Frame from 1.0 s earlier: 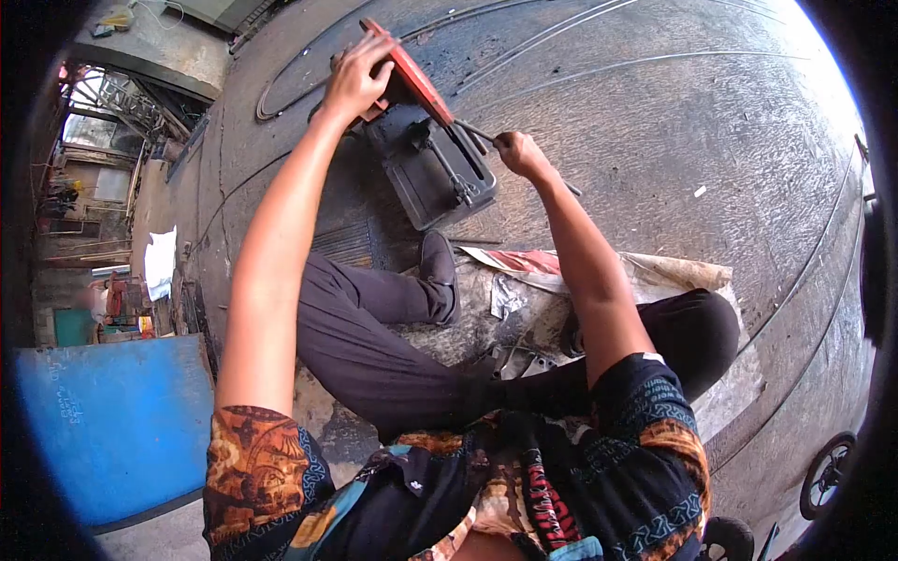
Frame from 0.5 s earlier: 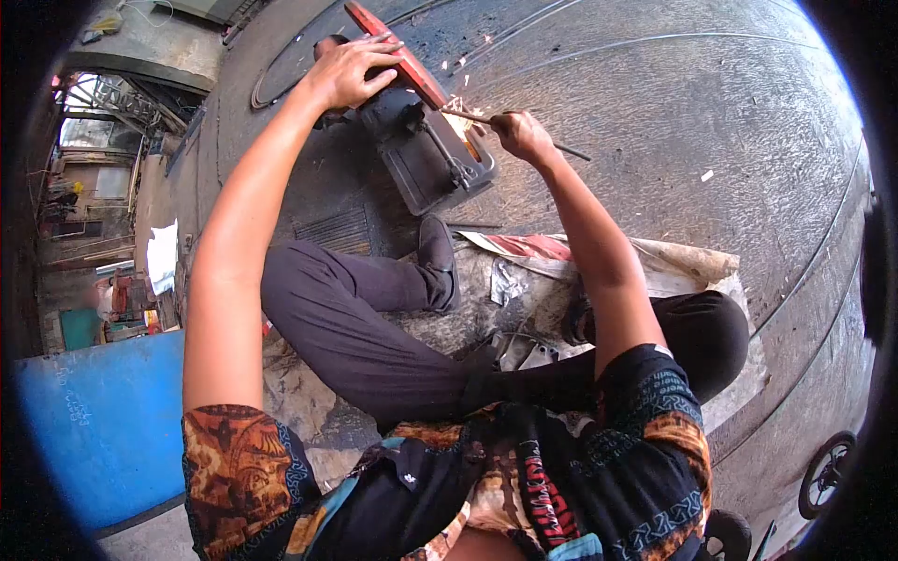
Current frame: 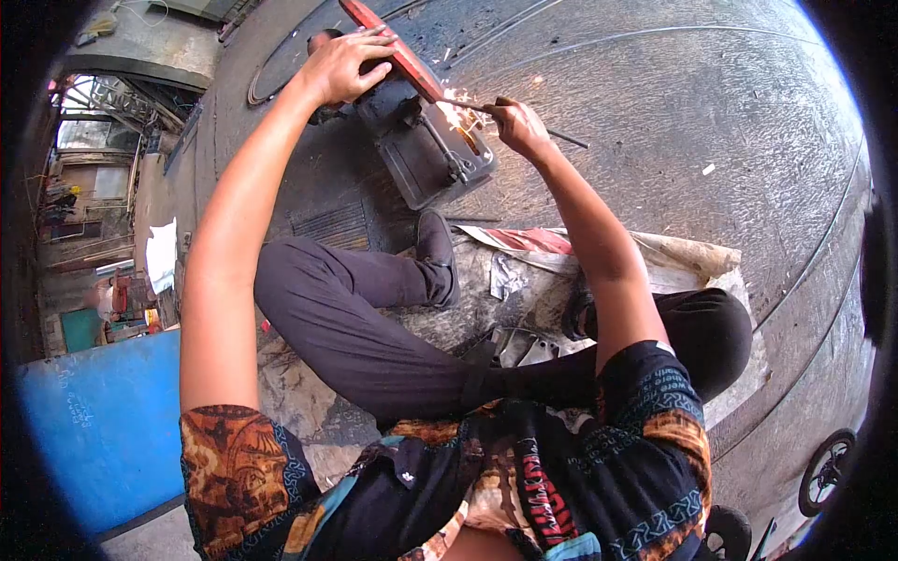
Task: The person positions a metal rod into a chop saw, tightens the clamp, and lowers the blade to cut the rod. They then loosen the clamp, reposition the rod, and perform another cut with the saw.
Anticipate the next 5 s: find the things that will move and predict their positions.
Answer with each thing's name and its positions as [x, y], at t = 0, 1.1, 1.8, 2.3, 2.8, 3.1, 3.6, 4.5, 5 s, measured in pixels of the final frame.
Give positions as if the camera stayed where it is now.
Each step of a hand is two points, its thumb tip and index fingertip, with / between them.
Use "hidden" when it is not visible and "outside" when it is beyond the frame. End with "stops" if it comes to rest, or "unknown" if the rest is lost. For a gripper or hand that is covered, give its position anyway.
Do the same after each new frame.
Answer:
right hand: [495, 116]/[485, 112] [492, 114]/[485, 109] [481, 117]/[477, 110] [482, 126]/[477, 112] [482, 120]/[478, 113] [481, 119]/[480, 113] [477, 120]/[475, 115] [473, 126]/[469, 113] [486, 118]/[477, 111]

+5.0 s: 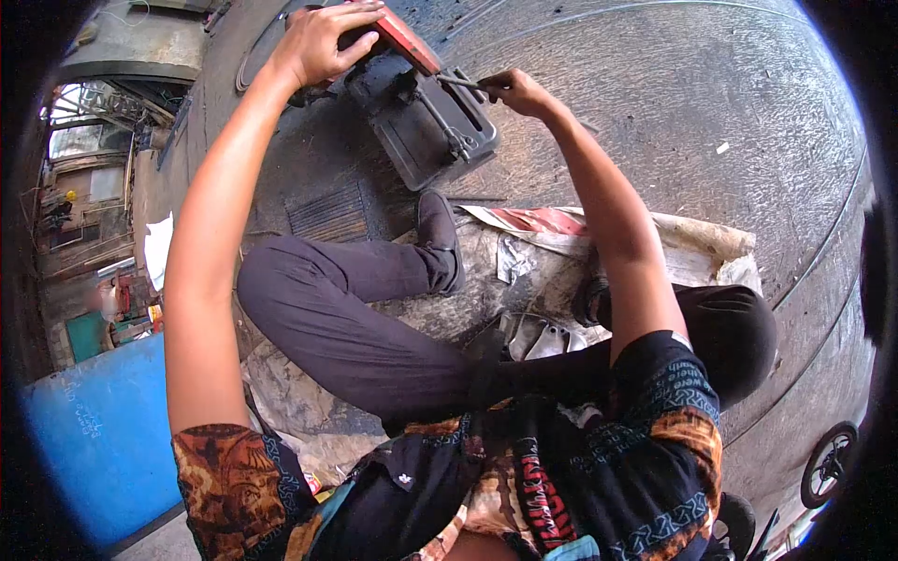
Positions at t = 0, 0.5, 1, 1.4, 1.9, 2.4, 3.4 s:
short dark metal rod: [519, 97] [487, 51] [481, 48] [476, 43] [474, 45] [475, 45] [548, 28]
left hand: [372, 36]/[384, 10] [371, 35]/[381, 13] [366, 37]/[381, 10] [369, 38]/[383, 10] [369, 39]/[384, 9] [369, 38]/[384, 9] [370, 51]/[353, 30]
right hand: [488, 91]/[478, 83] [485, 55]/[471, 54] [480, 53]/[466, 50] [478, 46]/[464, 47] [476, 52]/[471, 51] [483, 46]/[466, 48] [552, 3]/outside

